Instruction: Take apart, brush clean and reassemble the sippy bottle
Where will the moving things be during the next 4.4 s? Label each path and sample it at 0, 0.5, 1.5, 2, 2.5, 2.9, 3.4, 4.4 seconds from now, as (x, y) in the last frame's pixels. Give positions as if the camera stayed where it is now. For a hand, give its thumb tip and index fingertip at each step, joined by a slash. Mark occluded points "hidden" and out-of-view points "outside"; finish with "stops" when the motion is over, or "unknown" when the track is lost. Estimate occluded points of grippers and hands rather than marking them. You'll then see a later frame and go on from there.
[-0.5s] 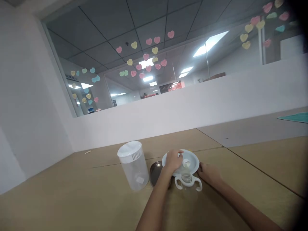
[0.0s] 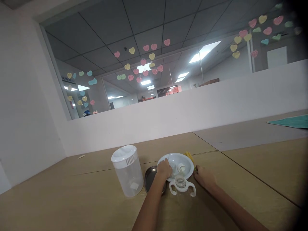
yellow sponge brush with green handle: (191, 160) (191, 160) (193, 146) (181, 157) (183, 154) (183, 155) (182, 155) (181, 165)
white screw collar ring: (181, 168) (181, 168) (168, 158) (165, 165) (169, 167) hidden hidden hidden
clear nipple with weighted straw: hidden hidden hidden hidden hidden hidden (168, 169) (158, 172)
left hand: (170, 165)/(168, 164) (173, 165)/(173, 163) (169, 160)/(168, 155) (165, 168)/(164, 164) (171, 169)/(169, 165) (176, 174)/(171, 171) (170, 169)/(170, 169) (163, 172)/(157, 163)
right hand: (195, 170)/(197, 173) (195, 170)/(197, 174) (201, 160)/(199, 158) (192, 165)/(190, 162) (194, 163)/(192, 160) (194, 163)/(192, 161) (194, 163)/(192, 161) (192, 168)/(194, 171)

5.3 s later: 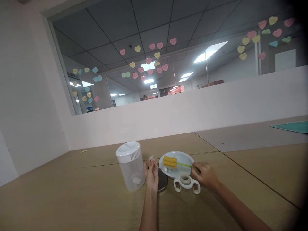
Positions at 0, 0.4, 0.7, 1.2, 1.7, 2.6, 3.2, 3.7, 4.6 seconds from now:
yellow sponge brush with green handle: (181, 164) (186, 155) (189, 159) (189, 163) (187, 166) (182, 165) (185, 160) (184, 163) (190, 160)
clear nipple with weighted straw: (153, 161) (156, 170) (156, 168) (155, 177) stops
clear dome bottle cap: hidden (178, 168) (178, 168) (174, 170) (170, 173) (164, 163) (155, 160) (154, 168) (152, 169)
left hand: (153, 162)/(147, 161) (156, 163)/(149, 162) (158, 168)/(156, 166) (170, 169)/(172, 171) (175, 170)/(176, 172) (168, 166)/(166, 159) (157, 164)/(154, 156) (152, 177)/(156, 165) (180, 170)/(185, 170)
right hand: (193, 166)/(194, 170) (198, 162)/(197, 164) (200, 161)/(202, 166) (197, 159)/(202, 167) (198, 160)/(202, 167) (195, 161)/(198, 169) (199, 161)/(200, 166) (198, 162)/(199, 166) (201, 156)/(205, 164)

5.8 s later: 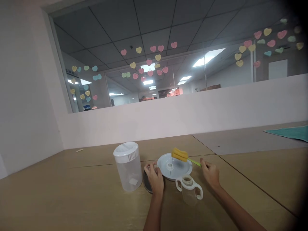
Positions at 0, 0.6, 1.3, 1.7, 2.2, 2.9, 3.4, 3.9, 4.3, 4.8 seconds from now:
yellow sponge brush with green handle: (189, 159) (180, 161) (183, 161) (178, 167) (180, 170) (181, 162) (179, 168) (185, 161) (184, 163) (184, 164)
white screw collar ring: (170, 167) (170, 167) (170, 167) (170, 167) (170, 173) (162, 163) (163, 167) (161, 165) (161, 170) (156, 175)
left hand: (155, 168)/(157, 164) (158, 177)/(157, 172) (157, 173)/(158, 166) (163, 170)/(165, 170) (168, 173)/(170, 170) (164, 168)/(164, 167) (162, 169)/(160, 163) (164, 169)/(161, 160) (162, 173)/(161, 164) (156, 178)/(155, 172)
right hand: (201, 159)/(203, 170) (189, 164)/(187, 166) (197, 165)/(190, 162) (189, 167)/(185, 166) (191, 166)/(190, 170) (192, 162)/(192, 168) (191, 165)/(194, 173) (197, 158)/(203, 169) (198, 158)/(199, 167) (199, 158)/(198, 165)

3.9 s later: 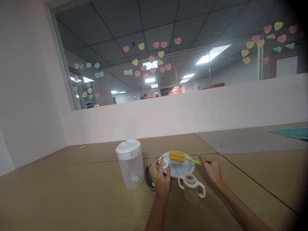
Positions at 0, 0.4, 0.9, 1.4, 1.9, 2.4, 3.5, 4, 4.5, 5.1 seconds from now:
yellow sponge brush with green handle: (187, 159) (186, 162) (186, 162) (185, 164) (185, 164) (184, 166) (187, 161) (187, 161) (187, 160) (190, 159)
clear sippy bottle with white handles: (191, 188) (191, 188) (191, 188) (191, 188) (191, 188) (191, 188) (197, 185) (199, 191) (182, 176) (164, 167)
white screw collar ring: (164, 163) (163, 168) (158, 172) (160, 173) stops
left hand: (166, 167)/(163, 158) (164, 171)/(162, 162) (158, 175)/(157, 170) (159, 177)/(160, 172) (161, 174)/(159, 171) (159, 177)/(158, 170) (198, 194)/(191, 173) (205, 205)/(197, 187) (186, 182)/(172, 164) (167, 172)/(170, 163)
right hand: (200, 156)/(205, 167) (201, 156)/(201, 166) (201, 157)/(201, 164) (200, 158)/(200, 165) (200, 158)/(199, 165) (199, 159)/(199, 165) (202, 157)/(201, 165) (202, 157)/(202, 166) (203, 157)/(203, 166) (201, 155)/(206, 165)

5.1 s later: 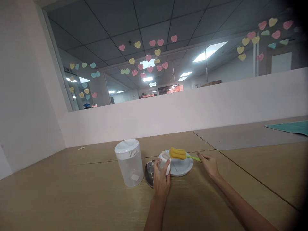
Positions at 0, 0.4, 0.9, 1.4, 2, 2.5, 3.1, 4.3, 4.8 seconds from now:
yellow sponge brush with green handle: (188, 156) (189, 159) (181, 164) (194, 151) (196, 162) (197, 165) (198, 170) stops
clear sippy bottle with white handles: (163, 166) (164, 165) (168, 166) (157, 164) (170, 170) (191, 186) (187, 185) stops
clear nipple with weighted straw: (154, 175) (154, 175) (154, 175) (154, 175) (154, 175) (154, 175) (154, 167) (151, 164) (160, 164)
thin wire straw brush: (175, 168) (175, 168) (175, 168) (175, 168) (175, 168) (175, 168) (175, 168) (176, 152) hidden
left hand: (166, 170)/(169, 161) (167, 170)/(172, 166) (176, 170)/(180, 167) (164, 166)/(168, 162) (176, 175)/(169, 166) (199, 198)/(192, 179) (154, 170)/(153, 167) (151, 165)/(147, 159) (159, 163)/(155, 158)
right hand: (198, 152)/(204, 162) (203, 152)/(206, 160) (195, 154)/(197, 162) (210, 152)/(208, 158) (200, 160)/(201, 166) (195, 164)/(198, 170) (196, 154)/(196, 156) (169, 154)/(169, 158) (159, 155)/(164, 165)

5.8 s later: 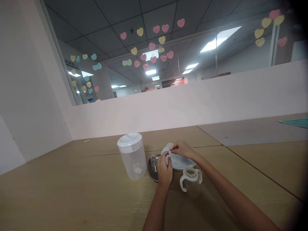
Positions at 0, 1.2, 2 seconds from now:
clear nipple with weighted straw: (169, 150) (171, 162) (171, 159)
thin wire straw brush: hidden (161, 132) (167, 143)
left hand: (171, 158)/(171, 153) (173, 160)/(174, 159) (173, 159)/(174, 158)
right hand: (172, 152)/(171, 154) (173, 144)/(172, 143) (172, 151)/(169, 153)

